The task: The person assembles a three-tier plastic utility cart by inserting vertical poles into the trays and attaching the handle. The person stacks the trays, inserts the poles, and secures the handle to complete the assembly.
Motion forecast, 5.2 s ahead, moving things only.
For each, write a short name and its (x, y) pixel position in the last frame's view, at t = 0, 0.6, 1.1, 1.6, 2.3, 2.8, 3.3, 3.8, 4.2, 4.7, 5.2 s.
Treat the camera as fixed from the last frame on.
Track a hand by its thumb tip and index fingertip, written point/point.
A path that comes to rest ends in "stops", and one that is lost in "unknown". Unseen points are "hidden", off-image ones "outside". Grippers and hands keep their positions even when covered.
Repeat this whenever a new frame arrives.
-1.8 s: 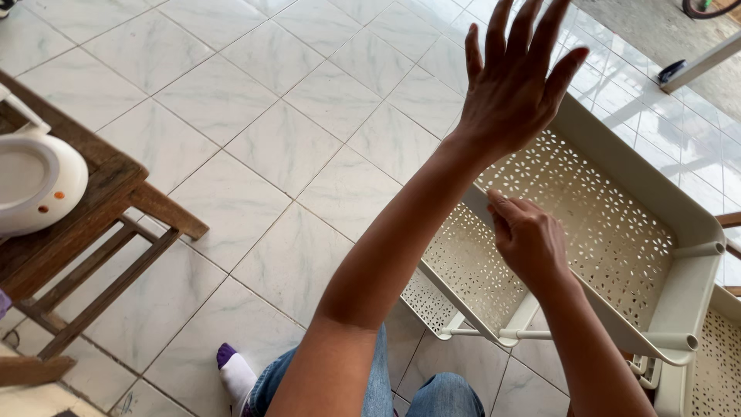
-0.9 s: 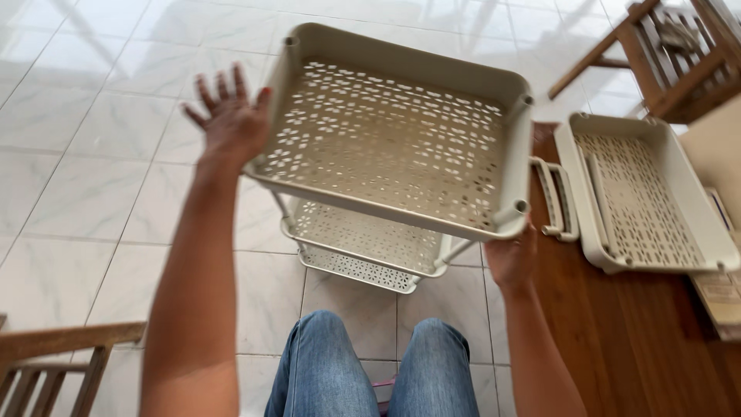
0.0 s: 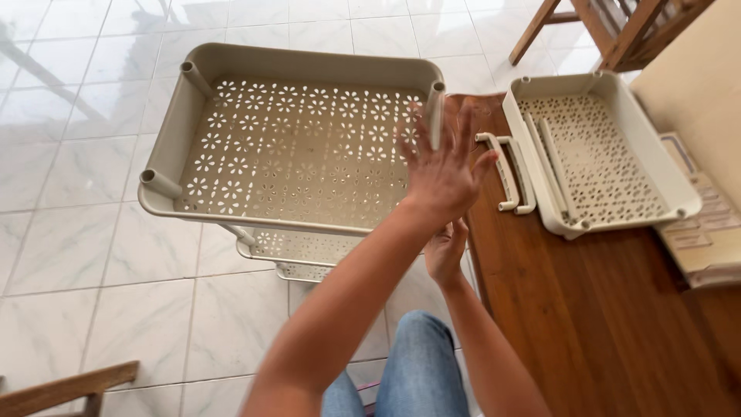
beige tiered plastic cart: (303, 162) (311, 173) (322, 155) (306, 149) (277, 155) (285, 167) (271, 166) (269, 166) (275, 167) (282, 159) (292, 168)
left hand: (501, 146)/(470, 88) (439, 204)/(429, 174) (430, 221)/(421, 193) (331, 245)/(343, 215) (242, 238)/(266, 226) (259, 252)/(254, 199) (383, 169)/(361, 119) (388, 188)/(357, 133) (359, 235)/(338, 207) (330, 248)/(335, 232) (236, 247)/(222, 242)
right hand: (461, 215)/(436, 192) (419, 227)/(426, 205) (409, 248)/(401, 233) (339, 262)/(334, 246) (377, 216)/(359, 212) (339, 250)/(332, 241) (340, 251)/(337, 237) (346, 261)/(346, 262) (331, 269)/(344, 241) (325, 274)/(332, 262) (351, 235)/(350, 225)

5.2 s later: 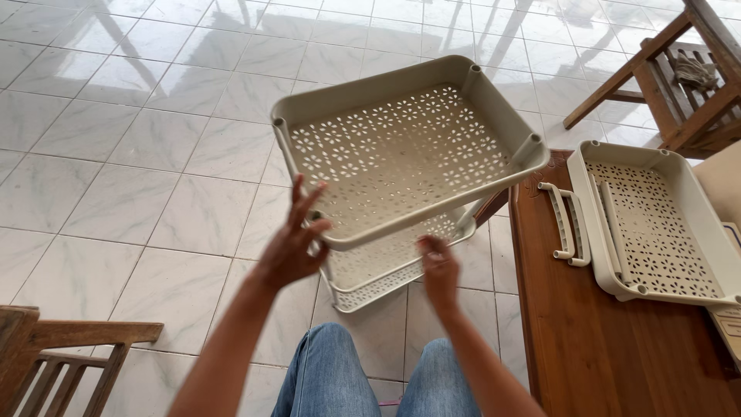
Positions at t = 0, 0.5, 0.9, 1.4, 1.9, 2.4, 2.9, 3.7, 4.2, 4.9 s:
beige tiered plastic cart: (399, 174) (389, 167) (386, 175) (390, 176) (387, 177) (385, 176) (381, 173) (386, 178) (394, 183) (393, 182)
left hand: (332, 234)/(329, 226) (290, 200)/(284, 169) (283, 204)/(273, 157) (264, 163)/(275, 150) (264, 174)/(275, 157) (266, 172)/(264, 146) (265, 173)/(264, 149) (266, 177)/(276, 157) (272, 193)/(275, 169) (270, 189)/(277, 169)
right hand: (422, 246)/(422, 237) (540, 165)/(511, 154) (519, 192)/(501, 186) (559, 150)/(566, 134) (565, 97)/(625, 57) (492, 160)/(521, 148) (408, 201)/(429, 147) (511, 163)/(504, 188) (530, 145)/(513, 158) (517, 114)/(514, 133)

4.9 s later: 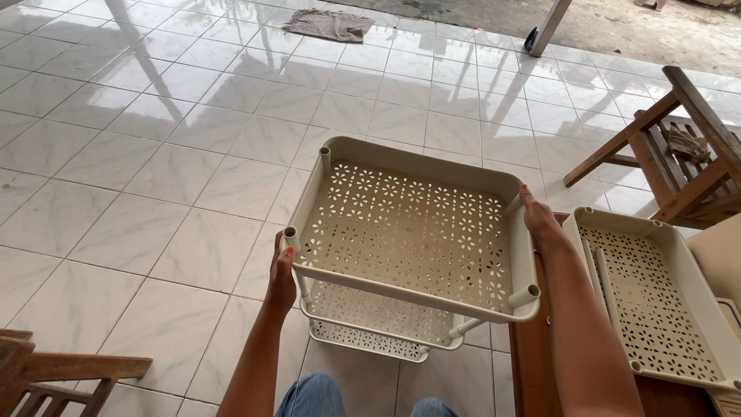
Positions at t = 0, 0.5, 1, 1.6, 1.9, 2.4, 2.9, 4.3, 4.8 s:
bunch of beige poles: (602, 284) (602, 284) (602, 284) (602, 284) (602, 284) (602, 284) (602, 284) (602, 284) (628, 295)
left hand: (290, 250)/(298, 229) (292, 250)/(296, 229) (292, 247)/(292, 222) (330, 205)/(300, 184) (329, 207)/(299, 186) (329, 206)/(301, 182) (325, 206)/(297, 183) (398, 249)/(372, 209) (397, 253)/(372, 212)
right hand: (524, 187)/(520, 202) (531, 178)/(544, 185) (500, 177)/(514, 164) (498, 171)/(523, 148) (523, 189)/(563, 157) (512, 180)/(538, 159) (511, 225)/(545, 198) (621, 319)/(632, 308) (600, 323)/(626, 326)

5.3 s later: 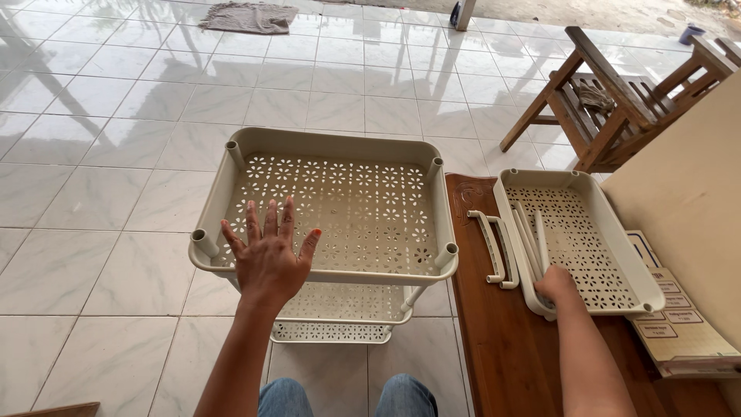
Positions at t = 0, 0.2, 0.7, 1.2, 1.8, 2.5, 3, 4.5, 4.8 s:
bunch of beige poles: (534, 249) (531, 247) (564, 231) (389, 158) (318, 171) (320, 177) (309, 174) (318, 171) (321, 171)
beige plastic pole: hidden hidden hidden hidden (372, 163) (366, 168) (354, 163) (503, 182) (504, 183)
left hand: (314, 233)/(287, 198) (314, 232)/(286, 197) (316, 235)/(290, 201) (317, 230)/(307, 210) (335, 197)/(342, 193) (341, 212)/(344, 205) (337, 205)/(337, 199) (339, 209)/(343, 198) (343, 209)/(344, 200)
right hand: (529, 280)/(544, 277) (526, 282)/(546, 276) (544, 257)/(557, 265) (390, 208)/(389, 206) (332, 223)/(330, 225) (332, 228)/(331, 226) (334, 222)/(341, 203) (472, 205)/(484, 197) (477, 176)/(478, 165)

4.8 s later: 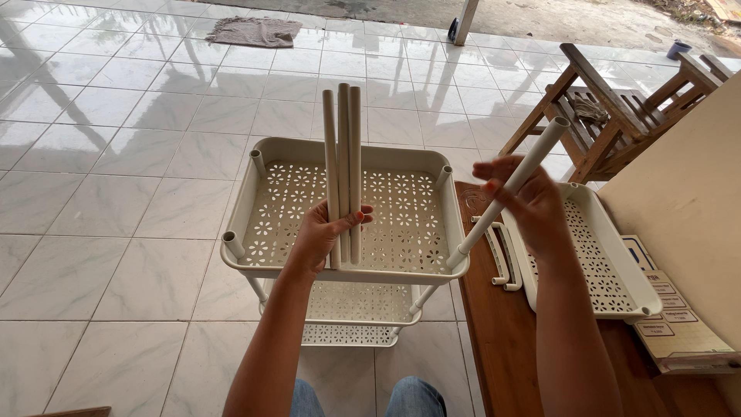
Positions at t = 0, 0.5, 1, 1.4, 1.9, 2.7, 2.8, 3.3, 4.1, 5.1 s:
beige tiered plastic cart: (345, 236) (345, 236) (345, 236) (345, 236) (345, 236) (345, 236) (345, 236) (345, 236) (345, 236) (358, 247)
bunch of beige poles: (342, 176) (345, 176) (345, 172) (345, 181) (349, 188) (350, 173) (352, 180) (329, 188) (251, 315) (218, 238)
beige plastic pole: (511, 188) (513, 188) (506, 188) (495, 200) (503, 214) stops
beige plastic pole: (355, 175) (358, 175) (359, 174) (359, 179) (366, 185) (291, 159) (262, 163) (246, 160) (250, 160) (407, 176)
left hand: (359, 213)/(360, 204) (360, 215)/(362, 207) (363, 215)/(364, 207) (360, 217)/(363, 209) (362, 217)/(364, 210) (371, 207)/(374, 209) (371, 203)/(379, 210) (348, 198)/(354, 196) (266, 340)/(268, 342) (253, 245)/(255, 259)
right hand: (491, 181)/(490, 170) (600, 108)/(557, 164) (580, 120)/(538, 162) (552, 134)/(523, 148) (368, 207)/(359, 198) (254, 197)/(263, 183) (231, 205)/(242, 189) (227, 206)/(233, 186) (229, 211)/(235, 188) (381, 193)/(383, 194)

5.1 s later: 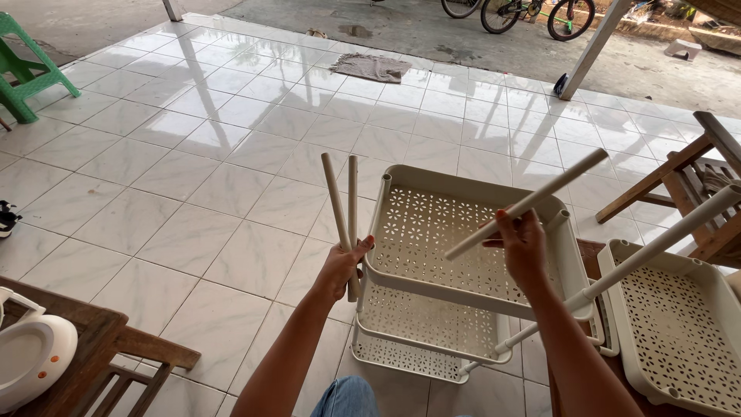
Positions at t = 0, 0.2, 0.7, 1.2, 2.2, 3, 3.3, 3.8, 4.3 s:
bunch of beige poles: (345, 227) (345, 230) (346, 230) (344, 238) (327, 238) (324, 235) (333, 225) (341, 230) (340, 227)
beige plastic pole: (527, 204) (446, 183) (393, 178) (392, 182) (388, 190) (382, 189) stops
beige plastic pole: (352, 222) (351, 223) (352, 225) (352, 233) (337, 232) (442, 201) (475, 143) (425, 123) (413, 105)
left hand: (373, 239)/(369, 252) (368, 234)/(371, 250) (366, 236)/(371, 249) (361, 245)/(368, 257) (348, 244)/(361, 252) (362, 259)/(382, 255) (367, 246)/(364, 242) (379, 249)/(371, 236) (377, 248)/(371, 236)
right hand: (502, 214)/(501, 215) (419, 207)/(420, 206) (374, 208)/(383, 189) (370, 213)/(379, 195) (369, 220)/(383, 213) (445, 204)/(430, 207) (462, 150)/(468, 145) (411, 136)/(422, 128) (404, 134)/(406, 125)

